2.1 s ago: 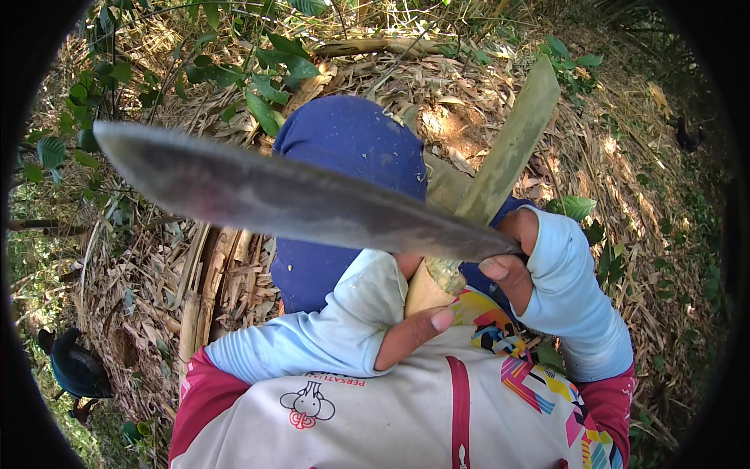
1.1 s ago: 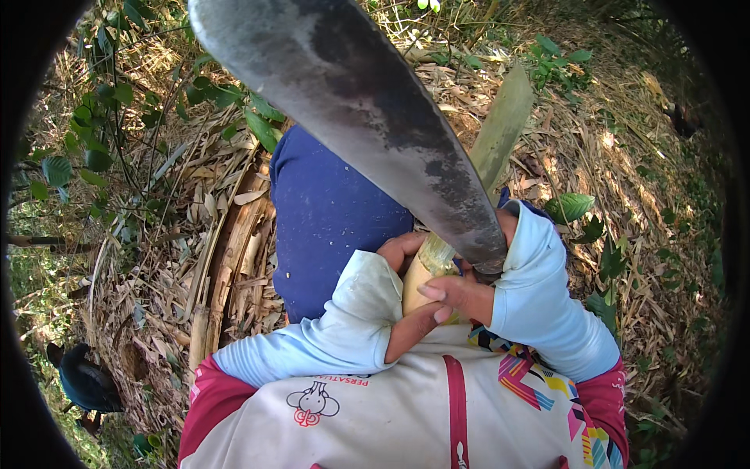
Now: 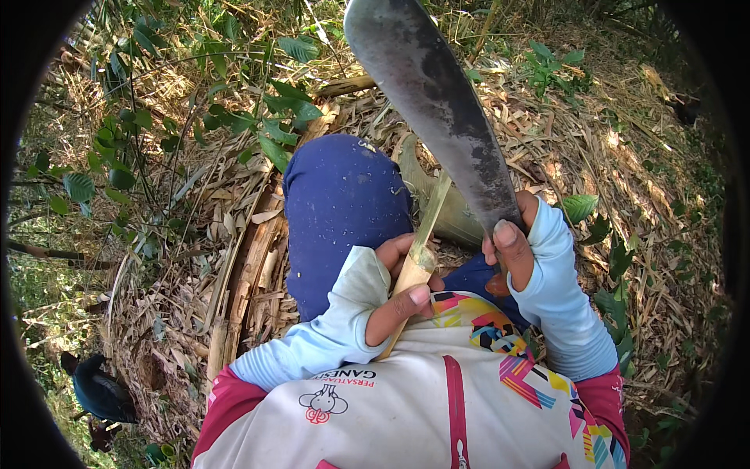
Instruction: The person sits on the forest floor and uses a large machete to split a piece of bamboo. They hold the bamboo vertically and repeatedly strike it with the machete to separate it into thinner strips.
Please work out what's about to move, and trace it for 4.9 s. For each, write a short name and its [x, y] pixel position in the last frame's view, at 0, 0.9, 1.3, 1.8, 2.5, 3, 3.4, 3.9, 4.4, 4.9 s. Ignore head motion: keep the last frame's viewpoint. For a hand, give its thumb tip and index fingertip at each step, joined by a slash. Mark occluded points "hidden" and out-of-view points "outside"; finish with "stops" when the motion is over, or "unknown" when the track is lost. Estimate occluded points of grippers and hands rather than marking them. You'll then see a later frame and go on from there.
large machete: [455, 135] [396, 138] [396, 136] [408, 133] [376, 179] [431, 123] [390, 148] [384, 167] [370, 203] [404, 151]
carved bamboo piece: [436, 205] [435, 222] [437, 226] [440, 224] [452, 197] [444, 217] [436, 227] [454, 187] [446, 202] [441, 227]
left hand: [432, 288]/[426, 236] [424, 291]/[434, 246] [424, 294]/[439, 252] [422, 295]/[438, 252] [422, 294]/[439, 257] [414, 285]/[432, 254] [417, 294]/[431, 252] [419, 300]/[429, 252] [422, 298]/[431, 256] [416, 285]/[434, 259]
right hand: [490, 225]/[488, 219] [460, 213]/[465, 220] [462, 213]/[464, 219] [461, 221]/[466, 232] [448, 246]/[465, 252] [474, 209]/[479, 227] [466, 221]/[463, 214] [457, 235]/[473, 244] [453, 257]/[478, 262] [471, 233]/[495, 248]

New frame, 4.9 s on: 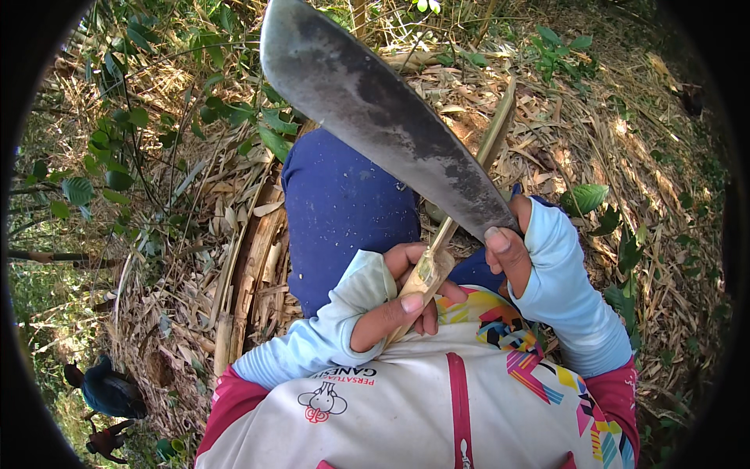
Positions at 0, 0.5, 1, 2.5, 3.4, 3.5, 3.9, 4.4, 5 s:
large machete: [410, 143] [397, 135] [398, 146] [395, 190] [378, 194] [377, 198] [416, 151] [420, 149] [387, 208]
carved bamboo piece: [450, 225] [452, 228] [448, 233] [475, 206] [469, 207] [469, 208] [453, 234] [457, 222] [464, 207]
left hand: [424, 290]/[442, 258] [423, 292]/[445, 262] [424, 296]/[445, 266] [428, 300]/[447, 279] [429, 304]/[446, 268] [428, 304]/[445, 269] [425, 300]/[447, 272] [410, 295]/[441, 266] [407, 296]/[443, 271]
right hand: [483, 233]/[508, 248] [475, 223]/[490, 233] [469, 232]/[481, 241] [479, 259]/[504, 262] [469, 257]/[494, 257] [467, 262]/[493, 261] [490, 245]/[511, 254] [500, 238]/[517, 248] [481, 267]/[508, 267]

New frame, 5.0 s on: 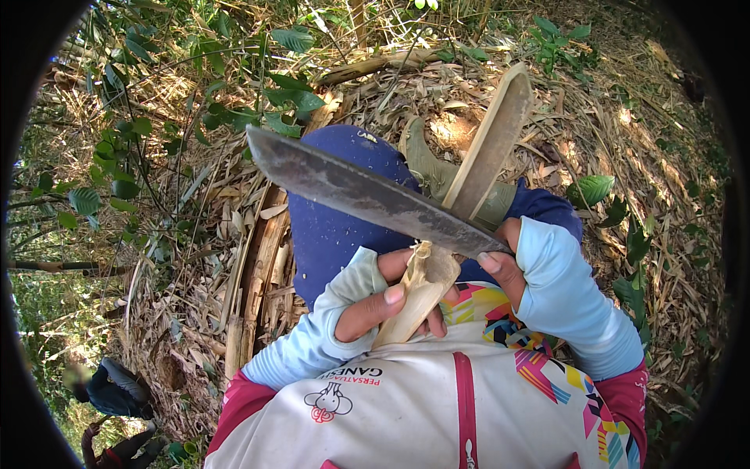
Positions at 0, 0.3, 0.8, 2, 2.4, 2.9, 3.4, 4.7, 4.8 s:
large machete: [387, 205] [407, 176] [382, 317] [350, 262] [444, 117] [523, 91] [529, 126] [415, 178] [401, 191]
carved bamboo piece: [463, 202] [471, 182] [438, 203] [441, 207] [447, 206] [432, 192] [407, 194] [353, 214] [353, 218]
left hand: [407, 292]/[445, 267] [414, 299]/[439, 252] [425, 319]/[440, 244] [441, 303]/[450, 248] [453, 290]/[436, 228] [447, 284]/[429, 222] [393, 289]/[421, 218] [332, 303]/[398, 270] [332, 302]/[398, 271]
right hand: [483, 261]/[510, 261] [494, 255]/[515, 255] [497, 287]/[481, 270] [470, 270]/[458, 245] [455, 259]/[469, 207] [500, 200]/[506, 182] [509, 189]/[504, 169] [510, 240]/[516, 237] [503, 240]/[516, 233]

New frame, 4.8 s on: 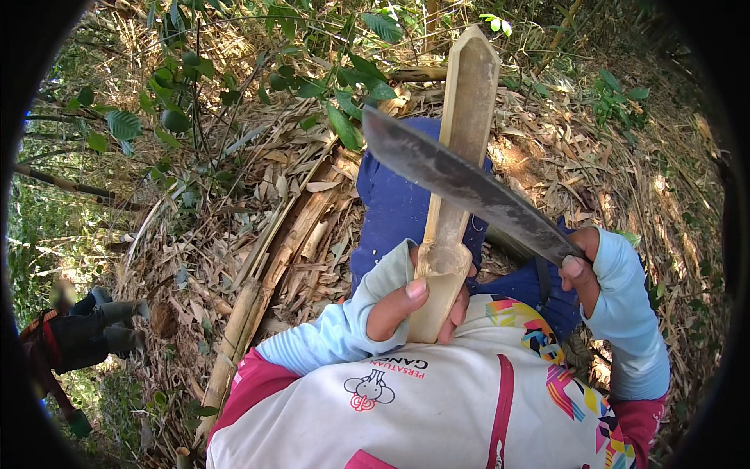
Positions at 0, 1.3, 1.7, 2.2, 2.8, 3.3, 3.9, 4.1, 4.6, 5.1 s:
large machete: [486, 197] [481, 238] [479, 259] [469, 294] [466, 301] [432, 295] [445, 196] [495, 151] [456, 267] [501, 210]
carved bamboo piece: [450, 209] [463, 194] [462, 202] [468, 201] [475, 213] [479, 218] [447, 204] stops
left hand: [423, 281]/[468, 268] [434, 285]/[466, 271] [436, 285]/[472, 272] [419, 295]/[470, 281] [432, 302]/[467, 274] [441, 301]/[472, 285] [415, 273]/[466, 272] [416, 274]/[466, 269] [416, 275]/[466, 267] [411, 265]/[466, 265]
right hand: [565, 261]/[572, 258] [571, 265]/[575, 275] [581, 281]/[580, 259] [586, 305]/[558, 268] [564, 301]/[554, 273] [535, 304]/[528, 269] [539, 260]/[526, 219] [557, 252]/[551, 215] [558, 286]/[539, 256] [578, 268]/[569, 239]

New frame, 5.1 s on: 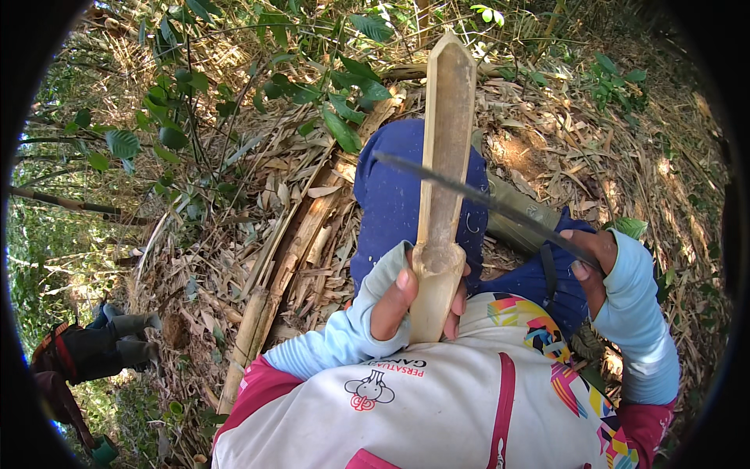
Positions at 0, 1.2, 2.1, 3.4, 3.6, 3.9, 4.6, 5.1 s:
large machete: [498, 208] [486, 300] [514, 184] [451, 324] [441, 328] [431, 335] [413, 345] [393, 341]
carved bamboo piece: [443, 202] [460, 217] [431, 208] [465, 205] [472, 212] [485, 220] [481, 219] [472, 220]
left hand: [404, 272]/[465, 267] [429, 271]/[467, 290] [381, 278]/[458, 286] [402, 289]/[464, 291] [405, 289]/[465, 293] [408, 296]/[465, 297] [411, 303]/[464, 303] [411, 305]/[465, 305]
right hand: [581, 264]/[570, 235] [574, 281]/[559, 262] [564, 265]/[564, 241] [550, 280]/[541, 268] [542, 284]/[531, 270] [540, 293]/[521, 275] [534, 303]/[511, 279] [510, 308]/[481, 282]

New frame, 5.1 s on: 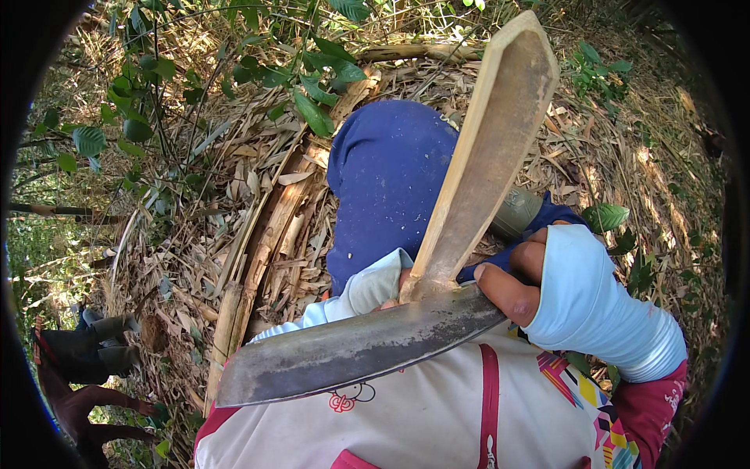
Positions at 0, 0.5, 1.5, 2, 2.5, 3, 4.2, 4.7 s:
large machete: [381, 344] [370, 340] [354, 332] [392, 133] [378, 332] [377, 328] [614, 164] [610, 176]
carved bamboo piece: [463, 211] [470, 211] [469, 210] [441, 217] [433, 192] [427, 184] [433, 192] [388, 198]
left hand: [400, 308]/[455, 302] [406, 311]/[457, 304] [394, 309]/[448, 312] [384, 287]/[457, 288] [353, 281]/[439, 269] [371, 275]/[446, 275] [391, 253]/[445, 221] [367, 216]/[428, 224]
right hand: [503, 303]/[474, 278] [488, 313]/[468, 283] [468, 285]/[480, 270] [513, 258]/[511, 227] [504, 291]/[485, 259] [498, 292]/[475, 249] [577, 249]/[593, 209] [563, 274]/[580, 229]

